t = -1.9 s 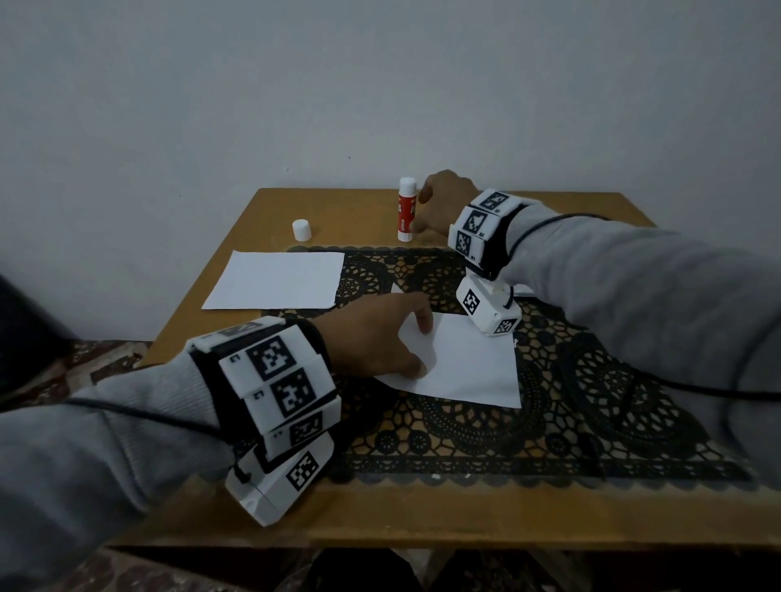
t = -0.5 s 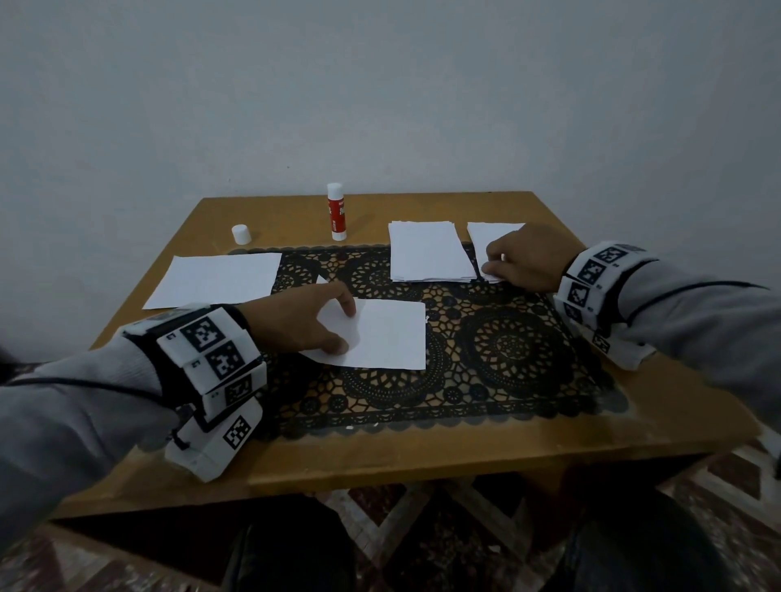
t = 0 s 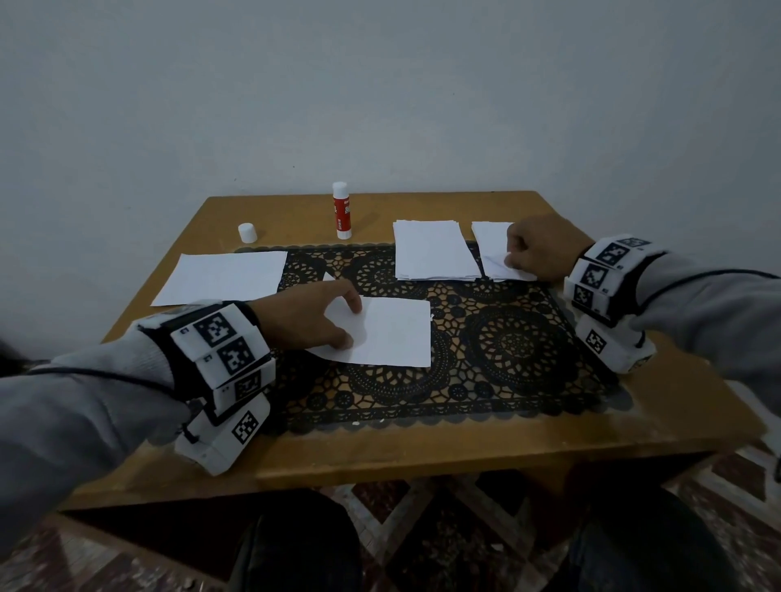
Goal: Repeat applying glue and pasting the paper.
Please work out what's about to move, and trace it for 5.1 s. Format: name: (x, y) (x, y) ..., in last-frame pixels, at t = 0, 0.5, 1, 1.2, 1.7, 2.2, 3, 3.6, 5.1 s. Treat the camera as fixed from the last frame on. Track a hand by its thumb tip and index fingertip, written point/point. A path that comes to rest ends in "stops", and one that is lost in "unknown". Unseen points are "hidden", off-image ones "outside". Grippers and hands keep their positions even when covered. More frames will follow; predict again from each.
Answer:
white paper sheet: (502, 248) (529, 229) (454, 226) (414, 242) (376, 301) (373, 324) stops
left hand: (356, 338)/(364, 309) (353, 315)/(354, 274) (351, 261)/(338, 225) (362, 255)/(370, 241) (333, 283)/(334, 286) (328, 306)/(300, 321) (330, 322)/(299, 326) (342, 350)/(357, 299) (332, 358)/(327, 302)
right hand: (511, 257)/(518, 258) (544, 219)/(543, 219) (487, 187)/(498, 184) (467, 197)/(486, 190) (430, 316)/(443, 316) (425, 334)/(443, 338) (424, 337)/(444, 341) (391, 371)/(375, 331) (350, 414)/(360, 338)

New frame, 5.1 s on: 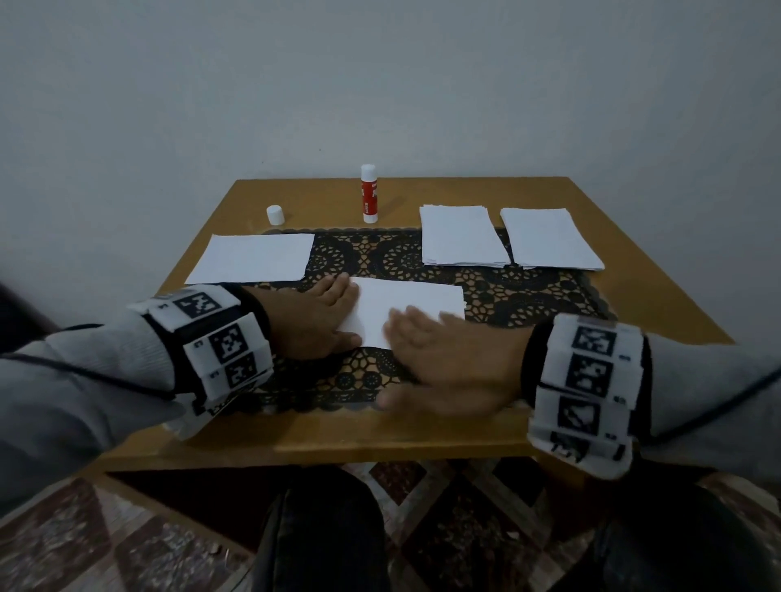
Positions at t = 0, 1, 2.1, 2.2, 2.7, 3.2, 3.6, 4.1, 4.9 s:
white paper sheet: (397, 310) (393, 314) (401, 317) (402, 316) (401, 316) (401, 317) (401, 318) (400, 317) (397, 294)
left hand: (360, 340)/(354, 284) (358, 335)/(356, 284) (391, 334)/(393, 276) (390, 334)/(388, 273) (385, 328)/(391, 277) (383, 321)/(383, 269) (383, 323)/(384, 269) (379, 312)/(374, 271) (343, 240)/(351, 246)
right hand: (379, 394)/(388, 321) (414, 342)/(448, 321) (420, 331)/(417, 279) (425, 320)/(431, 277) (419, 335)/(419, 281) (422, 322)/(439, 295) (417, 324)/(429, 286) (425, 313)/(429, 279) (440, 278)/(454, 263)

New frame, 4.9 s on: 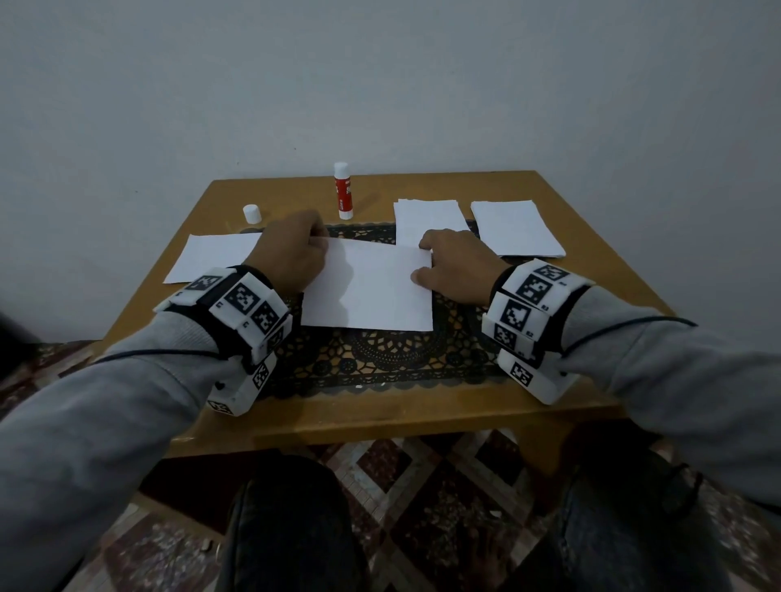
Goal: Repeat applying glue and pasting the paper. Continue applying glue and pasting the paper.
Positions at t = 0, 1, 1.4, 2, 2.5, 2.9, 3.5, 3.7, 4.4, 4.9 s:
white paper sheet: (369, 284) (267, 224) (223, 249) (223, 254) (231, 250) stops
white paper sheet: (430, 220) (430, 220) (430, 220) (430, 220) (430, 220) (430, 220) (442, 228) (443, 228) (436, 237) (402, 258)
left hand: (317, 236)/(325, 241) (208, 239)/(204, 212) (170, 252)/(182, 245) (179, 260)/(186, 256) (236, 225)/(248, 224) (416, 233)/(420, 218) (435, 251)/(433, 239) (431, 246)/(428, 240) (414, 227)/(421, 227) (342, 228)/(365, 238)
right hand: (411, 269)/(424, 255) (321, 229)/(330, 229) (273, 243)/(281, 252) (279, 246)/(287, 245) (403, 231)/(422, 241) (476, 224)/(497, 231) (484, 233)/(493, 236) (484, 236)/(492, 237) (472, 248)/(457, 242) (473, 244)/(458, 244)

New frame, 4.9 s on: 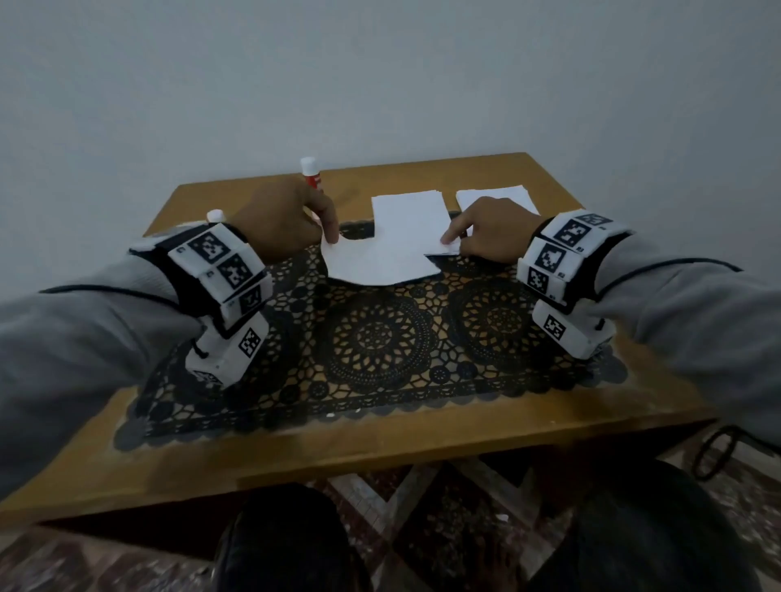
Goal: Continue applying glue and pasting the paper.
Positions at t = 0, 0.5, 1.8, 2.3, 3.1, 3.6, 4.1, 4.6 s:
red and white glue stick: (312, 179) (312, 179) (311, 186) (323, 235) (308, 266) (356, 261) (392, 257) (409, 261)
white paper sheet: (379, 260) (350, 312) (358, 317) (347, 313) (347, 317) (352, 314) (356, 315) (361, 313)
left hand: (308, 231)/(334, 241) (298, 291)/(311, 301) (308, 333)/(334, 313) (348, 372)/(340, 311) (354, 380)/(341, 310) (359, 371)/(339, 324) (359, 354)/(339, 327) (339, 331)/(356, 306)
right hand: (458, 238)/(442, 239) (458, 241)/(442, 238) (299, 204)/(314, 200) (327, 223)/(347, 227) (292, 264)/(307, 264) (342, 260)/(357, 259) (378, 257)/(394, 257) (394, 248)/(414, 248)

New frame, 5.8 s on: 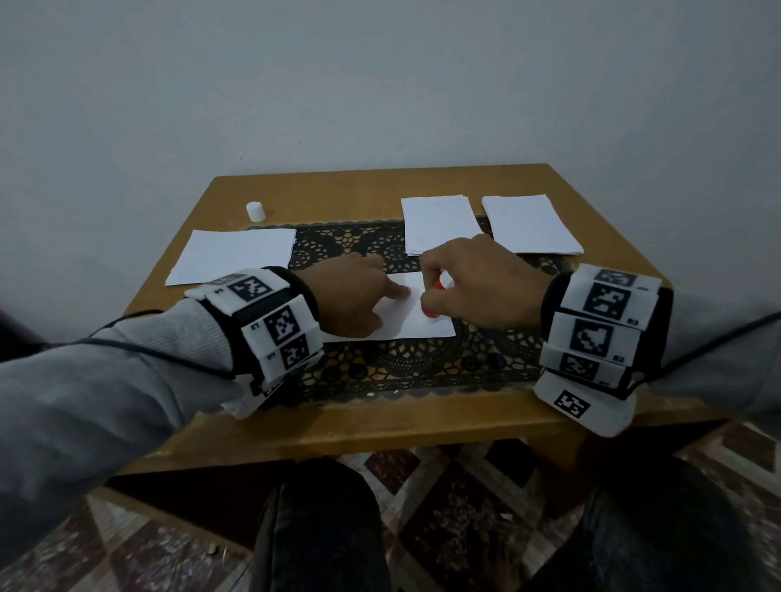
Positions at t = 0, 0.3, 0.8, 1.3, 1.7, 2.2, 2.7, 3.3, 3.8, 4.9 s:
red and white glue stick: (436, 295) (442, 304) (455, 277) (455, 267) (432, 253) (400, 252) (392, 277) (384, 322) (402, 317) (421, 264)
white paper sheet: (393, 308) (391, 307) (385, 302) (371, 310) (362, 305) (363, 305) (360, 305) (354, 311) (357, 300) (372, 307)
left hand: (388, 317)/(417, 283) (382, 323)/(395, 269) (377, 309)/(370, 271) (352, 295)/(406, 276) (352, 318)/(366, 274) (359, 322)/(368, 278) (360, 323)/(367, 279) (357, 307)/(367, 269) (340, 269)/(368, 263) (349, 296)/(357, 285)
right hand: (413, 298)/(430, 296) (421, 296)/(437, 304) (443, 261)/(458, 273) (445, 247)/(461, 259) (424, 234)/(439, 246) (390, 239)/(404, 246) (374, 267)/(398, 269) (362, 313)/(382, 314) (378, 310)/(398, 313) (413, 246)/(429, 257)

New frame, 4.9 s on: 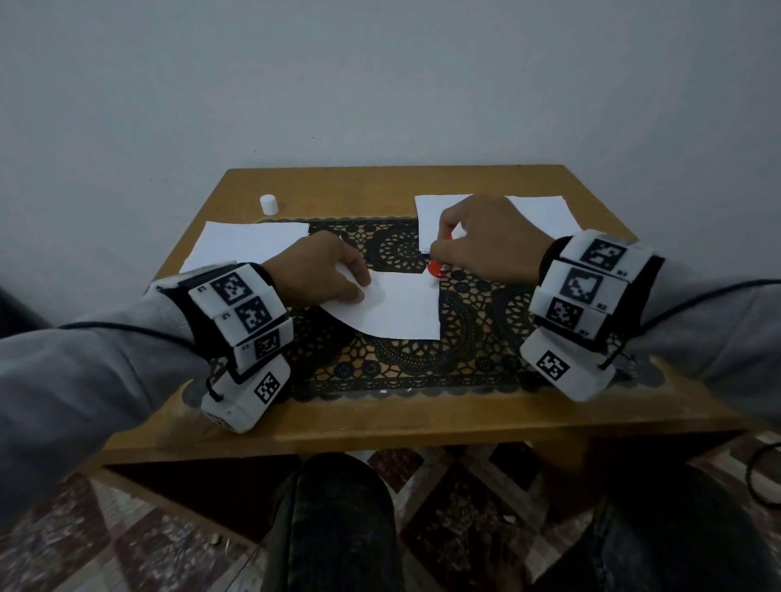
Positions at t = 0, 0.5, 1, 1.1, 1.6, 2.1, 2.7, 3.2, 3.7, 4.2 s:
red and white glue stick: (438, 261) (431, 265) (429, 304) (432, 303) (447, 192) (354, 172) (352, 183) stops
left hand: (362, 292)/(370, 281) (369, 305)/(386, 281) (369, 307)/(384, 282) (370, 308)/(378, 281) (368, 310)/(371, 281) (372, 309)/(372, 282) (370, 311)/(371, 284) (369, 310)/(372, 282) (369, 307)/(373, 282) (373, 310)/(379, 283)
right hand: (429, 243)/(445, 255) (415, 258)/(432, 261) (411, 293)/(429, 299) (420, 294)/(436, 299) (448, 198)/(440, 199) (350, 181)/(359, 162) (377, 194)/(385, 179) (520, 244)/(515, 227) (518, 248)/(524, 243) (519, 241)/(529, 242)

